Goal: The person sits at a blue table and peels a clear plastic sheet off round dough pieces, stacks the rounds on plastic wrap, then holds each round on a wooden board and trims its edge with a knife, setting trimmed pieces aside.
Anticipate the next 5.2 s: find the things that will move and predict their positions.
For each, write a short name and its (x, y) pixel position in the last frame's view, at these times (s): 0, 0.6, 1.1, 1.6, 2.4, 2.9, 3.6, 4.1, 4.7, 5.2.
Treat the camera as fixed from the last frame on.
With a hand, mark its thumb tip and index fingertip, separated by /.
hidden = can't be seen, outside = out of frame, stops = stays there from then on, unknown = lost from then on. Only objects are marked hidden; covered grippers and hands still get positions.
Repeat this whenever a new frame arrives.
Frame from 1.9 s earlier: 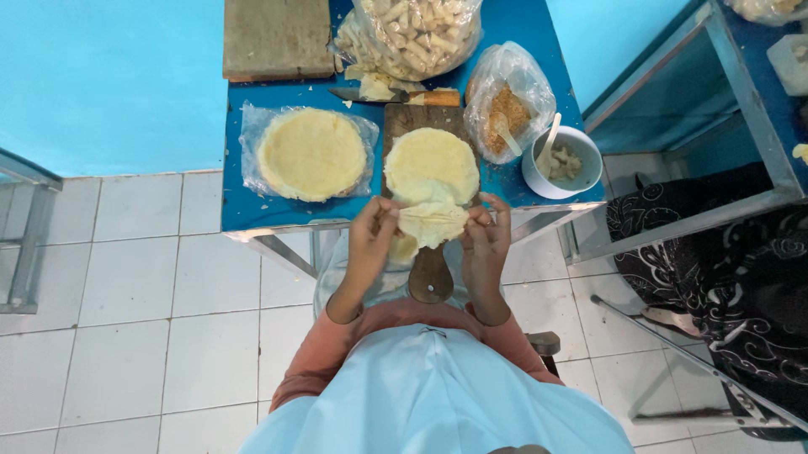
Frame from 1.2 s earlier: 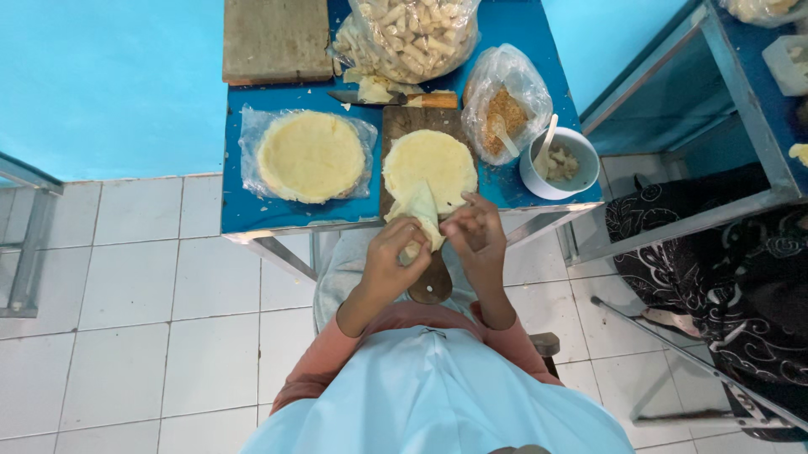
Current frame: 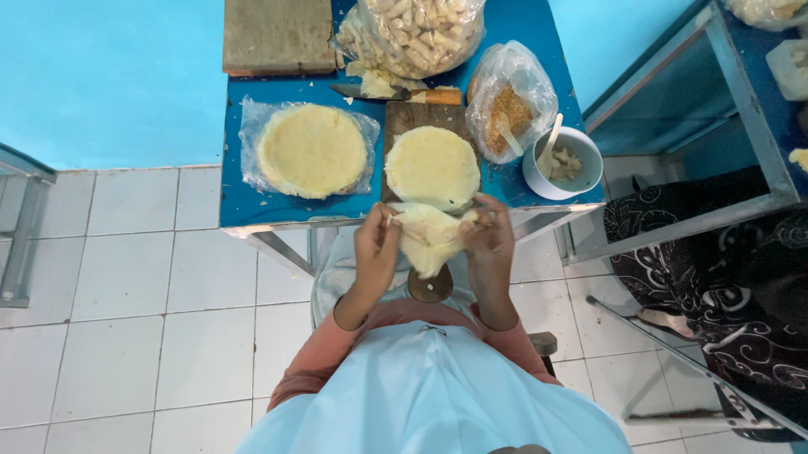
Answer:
thin round dough wrapper: (439, 235) (443, 235) (461, 221) (478, 212) (435, 162) (439, 160) (433, 163) (436, 175) stops
thin round dough wrapper: (418, 237) (428, 242) (396, 231) (310, 134) (307, 142) (307, 142) (307, 142) (311, 135) (396, 174) (421, 300)
left hand: (401, 219)/(399, 223) (425, 226)/(425, 221) (367, 204)/(368, 210) (343, 139)/(309, 137) (404, 191)/(413, 186) (409, 176)/(414, 170) (403, 137)/(401, 126) (353, 161)/(339, 142) (361, 164)/(363, 164) (426, 280)/(426, 255)
right hand: (461, 225)/(480, 191) (454, 231)/(473, 202) (502, 210)/(520, 193) (507, 199)/(533, 167) (465, 193)/(458, 170) (488, 177)/(482, 169) (465, 146)/(477, 108) (445, 222)/(442, 193) (460, 226)/(476, 182) (452, 299)/(439, 218)

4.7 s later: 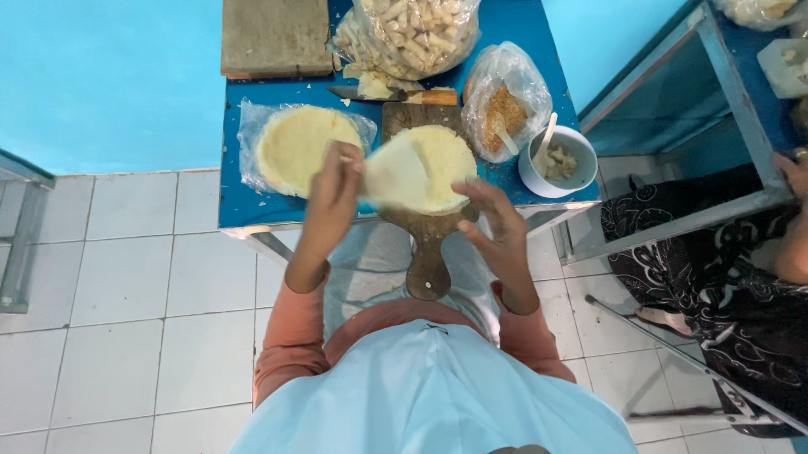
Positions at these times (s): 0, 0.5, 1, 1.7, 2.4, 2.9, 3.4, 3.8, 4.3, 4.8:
thin round dough wrapper: (394, 174) (420, 299) (435, 144) (425, 170) stops
small bunch of round dough wrappers: (308, 150) (308, 150) (308, 150) (309, 147) (379, 151) (386, 180) (235, 102) (312, 144) stops
small bunch of yellow dough wrappers: hidden hidden hidden hidden (388, 145) (420, 170) (474, 165) (498, 170) (454, 187) (490, 174)
thin pale dough wrapper: hidden hidden hidden hidden hidden hidden hidden hidden (426, 192) (413, 182)
left hand: (359, 165)/(361, 165) (425, 279)/(425, 254) (413, 165)/(417, 151) (350, 179)/(339, 159) (359, 161)/(365, 166) (348, 166)/(353, 172) (258, 130)/(257, 122) (394, 177)/(391, 161) (409, 191)/(403, 193) (371, 190)/(377, 185)
right hand: (458, 225)/(473, 182) (451, 298)/(437, 217) (468, 166)/(470, 157) (483, 211)/(480, 194) (399, 189)/(429, 131) (423, 173)/(443, 126) (499, 179)/(528, 134) (513, 201)/(577, 155) (480, 206)/(525, 160) (517, 200)/(571, 167)

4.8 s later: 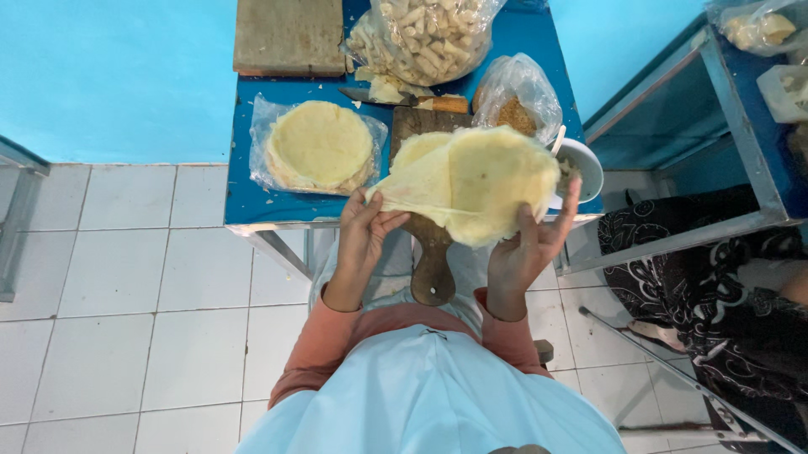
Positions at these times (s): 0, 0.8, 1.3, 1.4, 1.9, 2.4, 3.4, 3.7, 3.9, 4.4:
knife with wooden handle: (409, 100) (409, 100) (409, 100) (409, 100) (409, 100) (409, 100) (401, 101) (399, 103) (402, 100) (450, 80)
small bunch of yellow dough wrappers: (497, 183) (396, 143) (333, 139) stops
thin pale dough wrapper: (417, 187) (270, 213) (417, 274) (430, 283) (441, 150) (435, 175) stops
left hand: (375, 193)/(381, 188) (249, 211)/(247, 197) (409, 260)/(415, 241) (425, 258)/(435, 245) (424, 162)/(422, 157) (419, 201)/(418, 194) (452, 189)/(442, 147) (450, 192)/(442, 153) (451, 192)/(443, 152) (435, 177)/(425, 144)
right hand: (522, 209)/(576, 179) (417, 134)/(431, 77) (434, 263)/(408, 187) (442, 265)/(422, 196) (476, 171)/(467, 156) (466, 212)/(464, 191) (433, 121)/(424, 91) (433, 111)/(420, 79) (441, 119)/(423, 90) (473, 123)/(469, 75)

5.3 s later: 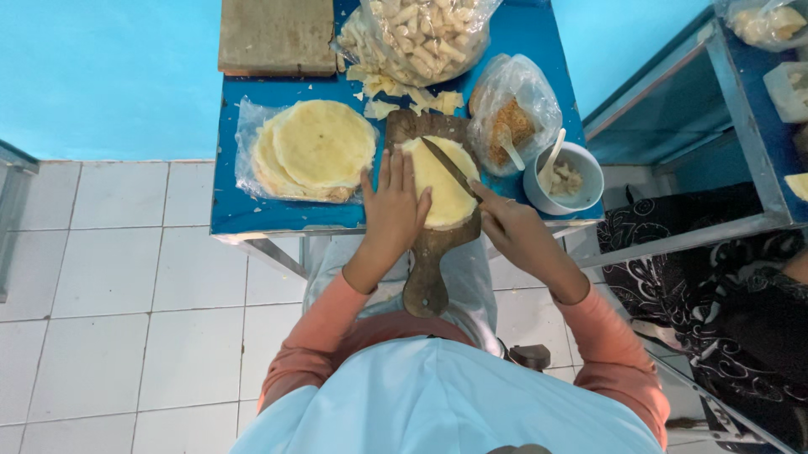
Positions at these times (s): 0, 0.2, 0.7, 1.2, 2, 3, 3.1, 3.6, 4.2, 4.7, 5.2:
knife with wooden handle: (465, 183) (457, 182) (448, 182) (442, 177) (441, 177) (451, 189) (457, 193) (457, 193) (462, 197) (468, 202) (460, 194)
left hand: (427, 190)/(405, 153) (426, 199)/(405, 162) (432, 203)/(410, 159) (432, 204)/(410, 160) (427, 205)/(406, 160) (425, 199)/(405, 157) (424, 199)/(404, 157) (419, 181)/(414, 142) (427, 200)/(447, 146) stops
right hand: (482, 215)/(474, 178) (480, 222)/(469, 184) (472, 222)/(458, 181) (463, 215)/(446, 176) (462, 215)/(447, 176) (471, 226)/(456, 184) (475, 228)/(460, 189) (479, 228)/(462, 190) (481, 230)/(465, 193) (493, 241)/(474, 204) (485, 237)/(467, 199)

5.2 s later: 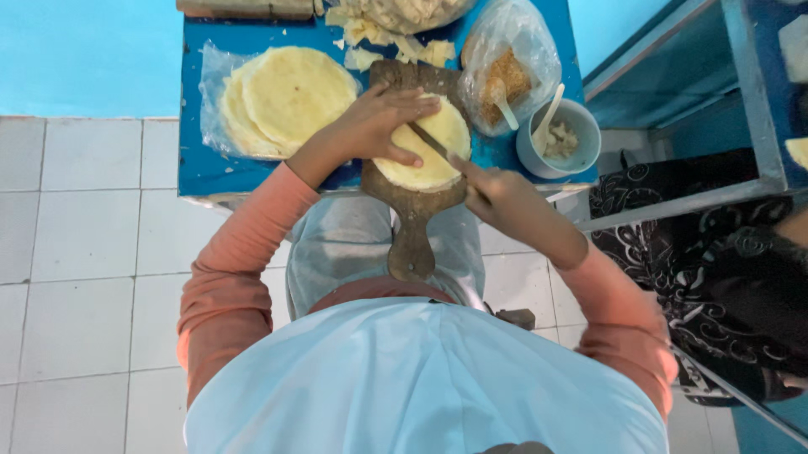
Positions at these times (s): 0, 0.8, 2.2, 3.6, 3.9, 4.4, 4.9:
knife with wooden handle: (448, 155) (447, 161) (450, 178) (464, 195) (466, 197) (474, 204) (509, 206)
left hand: (415, 167)/(437, 104) (410, 168)/(433, 108) (409, 173)/(432, 111) (435, 196)/(465, 132) (436, 197)/(466, 134) (437, 198)/(466, 134) (436, 185)/(459, 93)
right hand: (474, 202)/(457, 162) (470, 205)/(457, 164) (475, 229)/(466, 186) (486, 241)/(477, 200) (490, 248)/(480, 207) (495, 250)/(485, 207) (535, 254)/(525, 208)

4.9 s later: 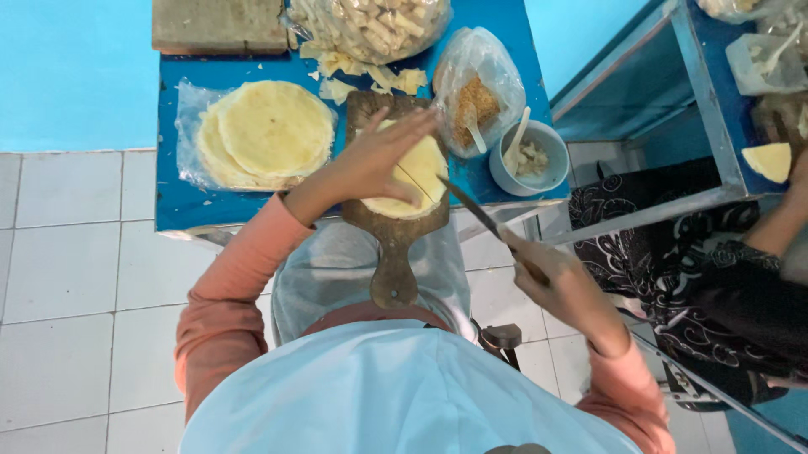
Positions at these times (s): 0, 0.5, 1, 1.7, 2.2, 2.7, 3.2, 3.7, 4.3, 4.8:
knife with wooden handle: (489, 223) (424, 178) (407, 162) (415, 170) (431, 186) (488, 254) (445, 181) (437, 184) (437, 186) (453, 186)
half-round stack of dough wrappers: (386, 185) (386, 185) (386, 185) (386, 185) (386, 185) (386, 185) (386, 185) (386, 182) (383, 209) (379, 205)
left hand: (417, 206)/(434, 117) (386, 183)/(368, 138) (388, 184)/(376, 144) (387, 184)/(374, 148) (384, 185)/(372, 149) (380, 183)/(367, 148) (388, 172)/(352, 147) (383, 170)/(357, 143) (372, 211)/(365, 185) (355, 210)/(333, 198)
right hand: (518, 270)/(505, 225) (449, 214)/(433, 175) (431, 201)/(413, 163) (437, 212)/(418, 170) (454, 227)/(436, 186) (519, 302)/(502, 255) (470, 228)/(459, 185) (456, 226)/(445, 188) (454, 227)/(449, 188) (467, 233)/(469, 189)

